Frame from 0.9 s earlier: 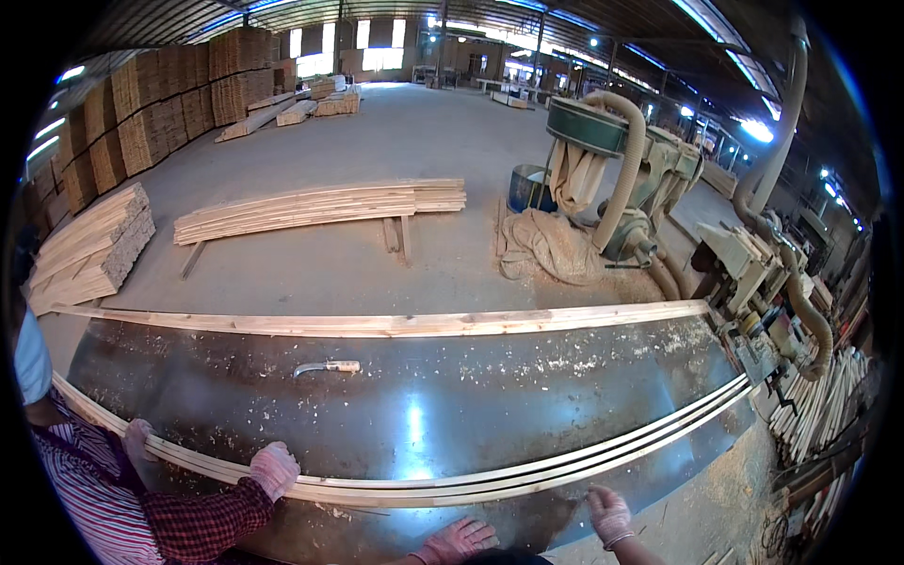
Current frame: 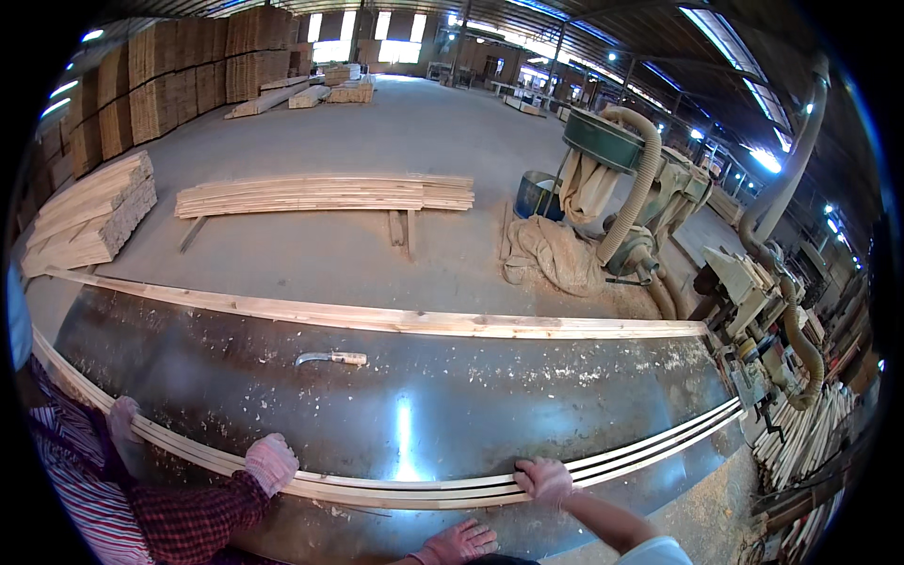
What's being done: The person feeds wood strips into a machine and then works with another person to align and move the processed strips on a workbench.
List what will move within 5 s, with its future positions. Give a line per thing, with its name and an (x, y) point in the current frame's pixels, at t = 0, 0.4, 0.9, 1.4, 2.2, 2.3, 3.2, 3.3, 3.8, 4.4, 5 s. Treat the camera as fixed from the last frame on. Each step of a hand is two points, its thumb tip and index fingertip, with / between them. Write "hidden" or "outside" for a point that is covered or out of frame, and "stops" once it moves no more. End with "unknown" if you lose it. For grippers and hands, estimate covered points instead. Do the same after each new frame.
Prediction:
bundle of three long wood strips: (407, 494) (401, 494) (401, 494) (401, 497) (406, 492) (407, 491) (406, 491) (407, 491) (394, 482) (392, 478) (401, 490)
left hand: (481, 555)/(493, 547) (482, 555)/(496, 547) (483, 553)/(497, 544) (477, 554)/(496, 544) (473, 551)/(491, 542) (472, 551)/(490, 542) (469, 550)/(491, 544) (469, 550)/(491, 544) (471, 554)/(496, 539) outside/(501, 538) outside/(492, 540)
right hand: (519, 479)/(520, 469) (534, 439)/(540, 419) (546, 328)/(546, 300) (515, 480)/(518, 469) (515, 479)/(518, 469) (515, 479)/(518, 468) (514, 479)/(517, 469) (514, 480)/(517, 468) (517, 479)/(519, 467) (518, 473)/(520, 462) (512, 502)/(520, 481)

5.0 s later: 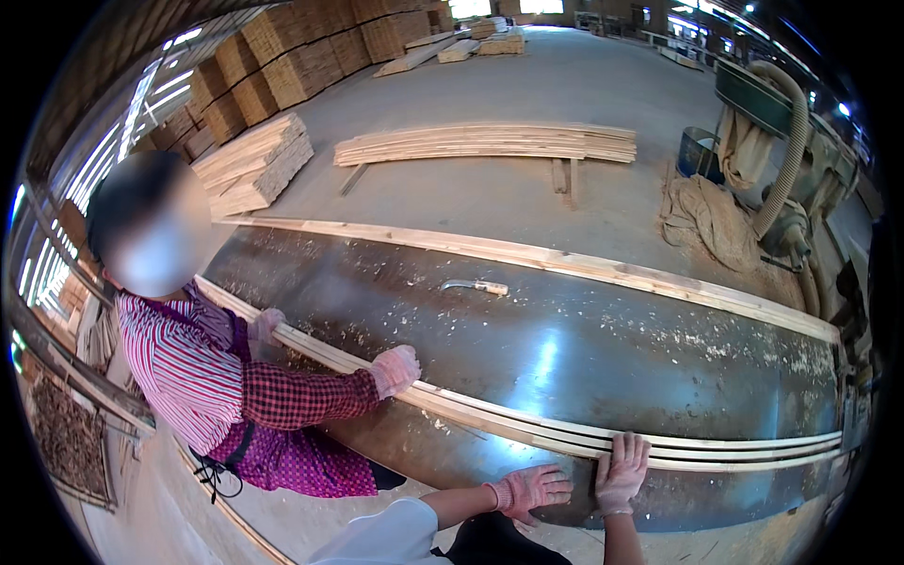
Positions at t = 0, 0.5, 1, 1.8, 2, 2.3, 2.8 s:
bundle of three long wood strips: (514, 427) (762, 411) stops
left hand: (536, 526)/(569, 494) (526, 511)/(556, 481) (613, 548)/(633, 526) (714, 534)/(710, 535) (720, 539)/(713, 541) (689, 554)/(681, 549) (747, 560)/(739, 558)
right hand: (602, 460)/(617, 439) (613, 564)/(618, 558) outside outside outside outside unknown

